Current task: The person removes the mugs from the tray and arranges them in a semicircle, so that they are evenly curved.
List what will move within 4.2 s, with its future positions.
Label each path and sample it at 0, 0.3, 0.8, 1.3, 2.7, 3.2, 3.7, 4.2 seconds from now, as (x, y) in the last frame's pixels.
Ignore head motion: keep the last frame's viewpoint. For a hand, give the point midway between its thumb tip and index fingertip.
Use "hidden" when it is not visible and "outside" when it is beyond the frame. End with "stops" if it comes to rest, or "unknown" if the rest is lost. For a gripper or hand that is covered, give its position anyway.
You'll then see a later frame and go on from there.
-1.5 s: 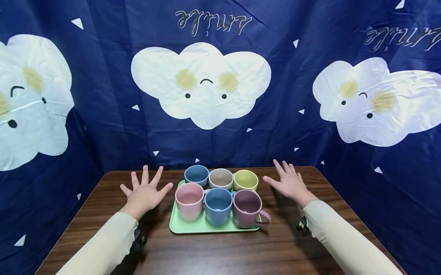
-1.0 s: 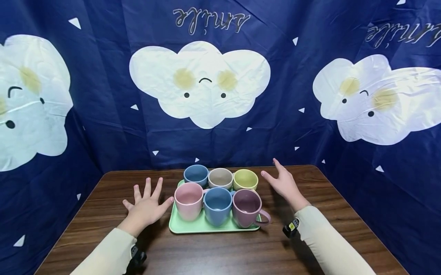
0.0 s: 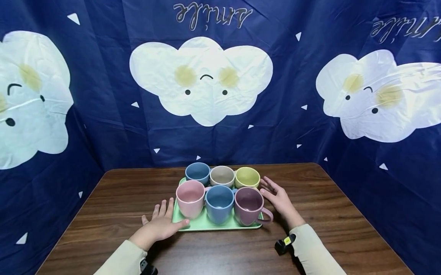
right hand: (257, 185) (255, 189) (256, 190) (260, 187) (256, 181) (256, 181) (259, 179) (263, 175)

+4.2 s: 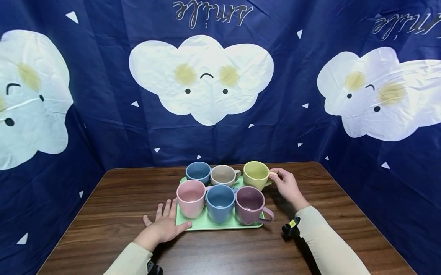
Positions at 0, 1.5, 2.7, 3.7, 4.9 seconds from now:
yellow mug: (256, 175) (271, 179) stops
right hand: (264, 175) (279, 176) (281, 176) (282, 173) (268, 188)

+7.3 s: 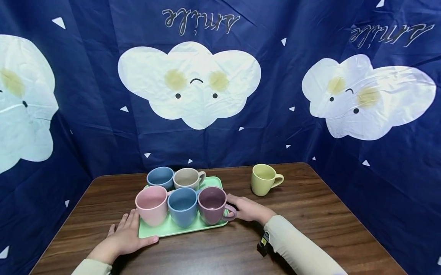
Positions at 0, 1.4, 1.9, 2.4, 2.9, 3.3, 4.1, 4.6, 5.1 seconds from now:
purple mug: (212, 205) (212, 205) (213, 205) (212, 204) (218, 196) (226, 191) (238, 189) (242, 190) (244, 190)
right hand: (215, 207) (220, 207) (220, 209) (221, 208) (227, 199) (234, 195) (245, 191) (248, 192) (251, 192)

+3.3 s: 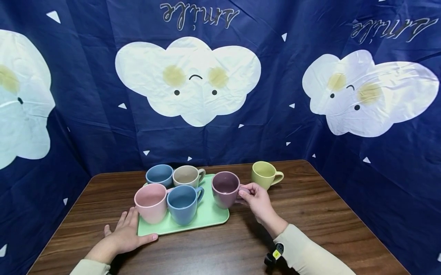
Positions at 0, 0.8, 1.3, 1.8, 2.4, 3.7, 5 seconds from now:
purple mug: (226, 189) (237, 187) (241, 188) (243, 188) (246, 186) (249, 182) (249, 182)
right hand: (234, 193) (245, 189) (248, 190) (251, 190) (253, 188) (260, 179) (204, 174)

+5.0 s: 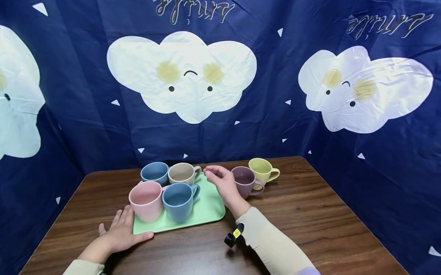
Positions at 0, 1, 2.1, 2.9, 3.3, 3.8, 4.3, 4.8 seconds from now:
blue mug: (178, 202) (179, 202) (185, 198) (210, 196) (223, 198) (241, 197) (257, 195) (269, 194)
right hand: (200, 171) (186, 189) (194, 191) (220, 189) (232, 192) (251, 192) (266, 191) (279, 191)

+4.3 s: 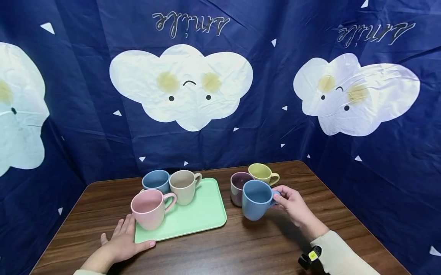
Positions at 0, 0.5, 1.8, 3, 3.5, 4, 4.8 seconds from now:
blue mug: (257, 199) (269, 198) (283, 190) (284, 185) (282, 184) stops
right hand: (266, 195) (278, 195) (291, 188) (292, 182) (290, 180) stops

